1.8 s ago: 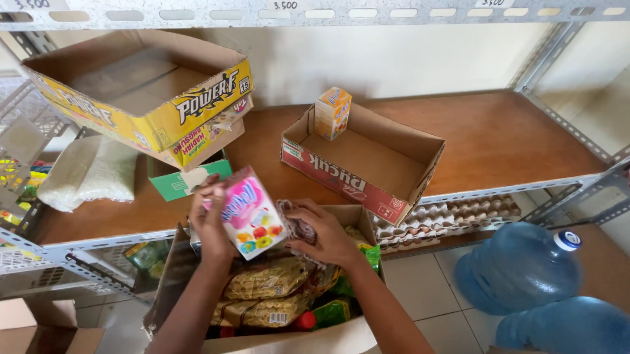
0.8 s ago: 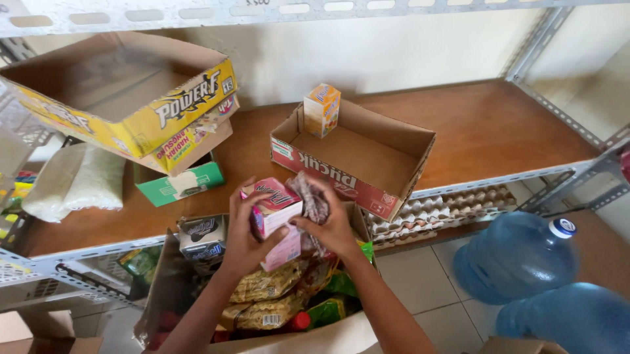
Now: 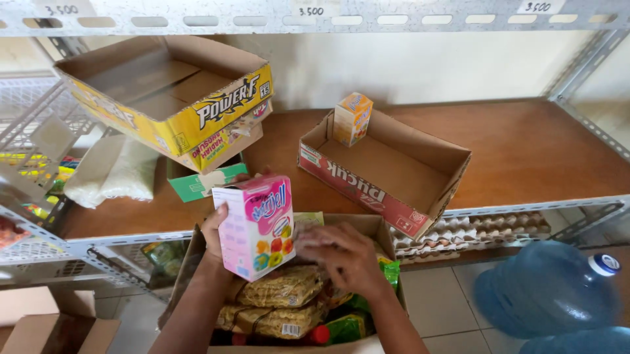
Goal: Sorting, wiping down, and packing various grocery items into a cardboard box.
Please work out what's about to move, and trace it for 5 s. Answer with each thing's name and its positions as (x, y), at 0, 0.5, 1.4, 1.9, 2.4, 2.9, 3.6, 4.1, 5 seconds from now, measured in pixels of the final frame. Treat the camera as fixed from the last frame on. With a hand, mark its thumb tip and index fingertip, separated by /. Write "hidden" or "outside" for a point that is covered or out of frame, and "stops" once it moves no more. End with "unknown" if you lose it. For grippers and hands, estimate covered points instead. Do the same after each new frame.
pink Nutrijell box: (256, 226) (251, 244) (312, 200) (286, 213) (288, 239) (292, 218) (284, 211) (270, 205) (282, 179)
checkered wiping cloth: (313, 246) (308, 256) (336, 234) (327, 233) (336, 250) (338, 246) (333, 234) (314, 252) (323, 238)
left hand: (226, 207)/(245, 178) (212, 228)/(243, 191) (311, 221)/(290, 188) (285, 227)/(256, 186) (260, 249)/(283, 228) (250, 230)/(274, 212) (280, 221)/(259, 197) (269, 224)/(218, 200) (291, 197)/(239, 160)
right hand: (323, 254)/(302, 247) (314, 258)/(295, 245) (316, 232)/(339, 201) (328, 248)/(315, 233) (337, 253)/(337, 227) (334, 246)/(335, 218) (333, 243)/(332, 214) (310, 253)/(319, 224) (325, 253)/(330, 224)

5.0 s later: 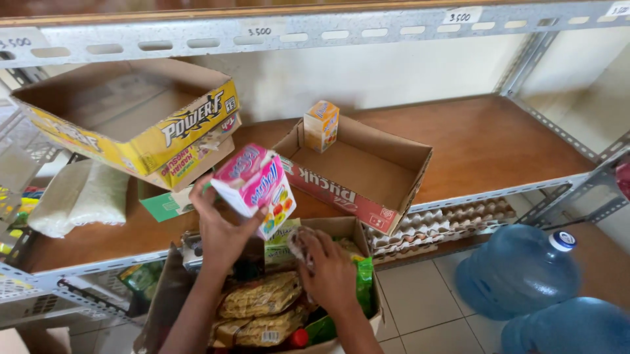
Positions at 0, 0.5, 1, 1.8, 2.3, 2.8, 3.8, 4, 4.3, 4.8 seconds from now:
pink Nutrijell box: (256, 191) (322, 130) (312, 143) (304, 137) stops
green Nutrijell box: (282, 244) (282, 244) (282, 244) (282, 244) (286, 236) (272, 217) (218, 216) (251, 231) (256, 240) (244, 239)
checkered wiping cloth: (301, 246) (292, 254) (288, 265) (284, 267) (307, 203) (278, 224) (289, 223) (288, 233) (300, 230) (296, 247)
left hand: (266, 208)/(211, 175) (318, 141)/(296, 109) (312, 155)/(292, 125) (302, 161)/(297, 145) (285, 244)/(271, 207) (277, 241)/(264, 206) (183, 212)/(174, 200) (207, 215)/(209, 193) (220, 222)/(236, 200) (178, 234)/(199, 198)
right hand: (304, 261)/(307, 232) (298, 275)/(298, 240) (297, 281)/(293, 253) (293, 290)/(287, 257) (301, 217)/(314, 188) (289, 226)/(293, 211) (286, 241)/(281, 225) (292, 236)/(292, 217) (300, 231)/(300, 212) (287, 234)/(286, 218)

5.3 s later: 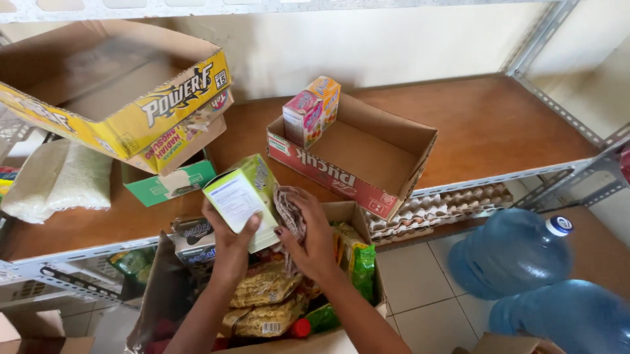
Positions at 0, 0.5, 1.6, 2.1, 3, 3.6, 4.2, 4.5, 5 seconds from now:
green Nutrijell box: (246, 204) (234, 200) (246, 217) (265, 214) (256, 231) (229, 202) (257, 164) (300, 105) (307, 110)
checkered wiping cloth: (290, 218) (287, 256) (288, 222) (285, 227) (294, 226) (284, 260) (303, 235) (289, 238) (293, 235)
left hand: (249, 214)/(215, 188) (258, 235)/(201, 212) (233, 228)/(211, 188) (251, 222)/(253, 210) (226, 218)/(266, 215) (207, 215)/(193, 201) (257, 175)/(199, 142) (290, 107)/(266, 73) (304, 109)/(301, 78)
right hand: (279, 226)/(291, 192) (299, 212)/(289, 202) (270, 263)/(258, 246) (270, 256)/(267, 233) (293, 235)/(294, 211) (284, 237)/(276, 222) (304, 236)/(309, 214) (291, 250)/(291, 224) (291, 254)/(288, 235)

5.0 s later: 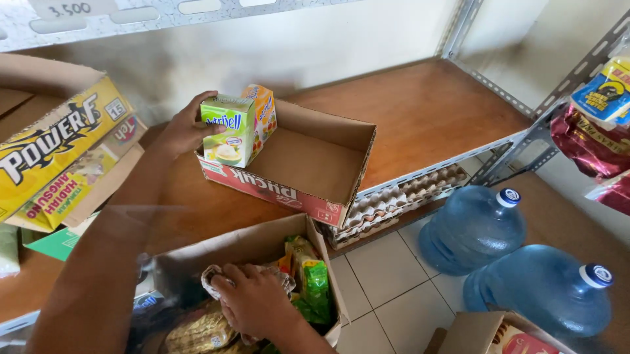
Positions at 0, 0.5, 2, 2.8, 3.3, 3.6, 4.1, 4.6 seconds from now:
green Nutrijell box: (228, 131) (231, 136) (215, 153) stops
black and white Nutrijell box: (144, 299) (144, 299) (144, 296) (202, 245) (204, 239) (181, 259) (164, 237) (147, 236)
checkered wiping cloth: (224, 280) (221, 286) (225, 289) (267, 251) (254, 219) (180, 250) (178, 269) (179, 270)
left hand: (225, 130)/(216, 96) (223, 143)/(220, 106) (141, 318)/(138, 270) (168, 254)/(152, 226) (189, 272)/(136, 221) (166, 261)/(124, 226) (130, 252)/(89, 221) (103, 252)/(73, 218)
right hand: (225, 303)/(218, 282) (218, 308)/(213, 287) (225, 296)/(226, 268) (261, 240)/(264, 226) (249, 214)/(250, 202) (172, 274)/(168, 237) (175, 298)/(141, 288) (191, 296)/(146, 295)

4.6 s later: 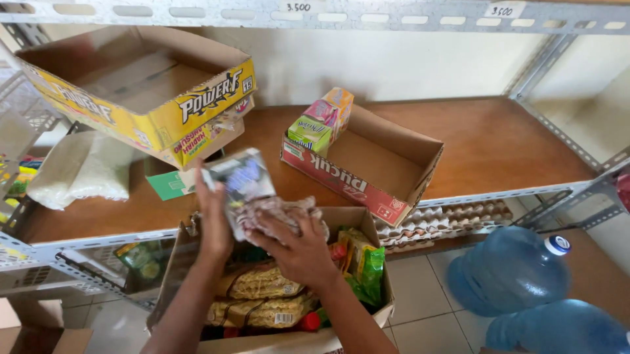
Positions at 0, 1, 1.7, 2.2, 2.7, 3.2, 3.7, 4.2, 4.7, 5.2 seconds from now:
black and white Nutrijell box: (242, 190) (265, 221) (263, 218) (256, 221) (263, 222) (213, 199) (241, 183) (276, 212) (291, 176) (369, 121)
checkered wiping cloth: (278, 216) (302, 227) (302, 200) (299, 218) (304, 209) (282, 223) (309, 220) (305, 206) (314, 226) (302, 231)
left hand: (228, 188)/(207, 160) (221, 189)/(243, 176) (279, 233)/(257, 197) (233, 228)/(243, 196) (235, 218)/(224, 176) (168, 208)/(183, 174) (255, 211)/(202, 190) (282, 238)/(267, 208) (289, 177)/(257, 143) (372, 118)/(354, 92)
right hand: (280, 239)/(254, 227) (296, 223)/(287, 201) (303, 222)/(296, 199) (295, 230)/(301, 198) (305, 230)/(301, 202) (291, 243)/(280, 218) (311, 228)/(317, 205) (316, 231)/(308, 211) (314, 244)/(320, 219) (303, 256)/(304, 233)

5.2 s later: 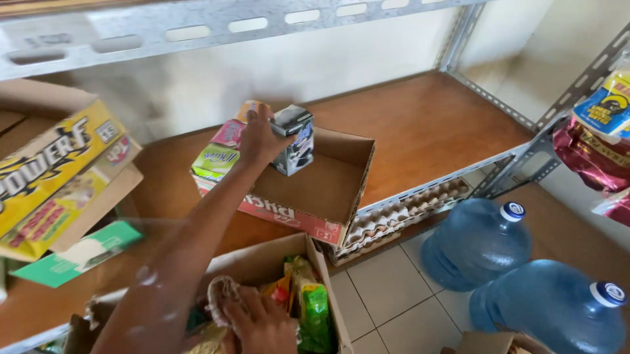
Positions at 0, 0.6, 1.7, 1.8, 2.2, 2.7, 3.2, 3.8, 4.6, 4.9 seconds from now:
black and white Nutrijell box: (292, 140) (283, 136) (266, 148) stops
checkered wiping cloth: (224, 298) (230, 307) (331, 252) (335, 275) (312, 232) (297, 224) (252, 228) (203, 276) (249, 327) (255, 292)
clear pack of yellow noodles: (209, 341) (209, 341) (209, 341) (209, 341) (220, 339) (226, 331) (228, 329) (206, 284) (163, 256) (188, 225)
left hand: (294, 136)/(268, 111) (290, 142)/(272, 113) (208, 291)/(213, 273) (209, 314)/(212, 294) outside/(237, 325) outside/(238, 316) outside/(228, 320) (146, 273)/(158, 261) (24, 262)/(80, 216) (131, 264)/(114, 251)
right hand: (230, 329)/(227, 300) (235, 327)/(230, 314) (319, 285)/(324, 260) (321, 282)/(334, 264) (305, 246)/(311, 227) (300, 230)/(303, 210) (257, 243)/(256, 214) (201, 308)/(200, 288) (234, 326)/(235, 274) (235, 303)/(247, 256)

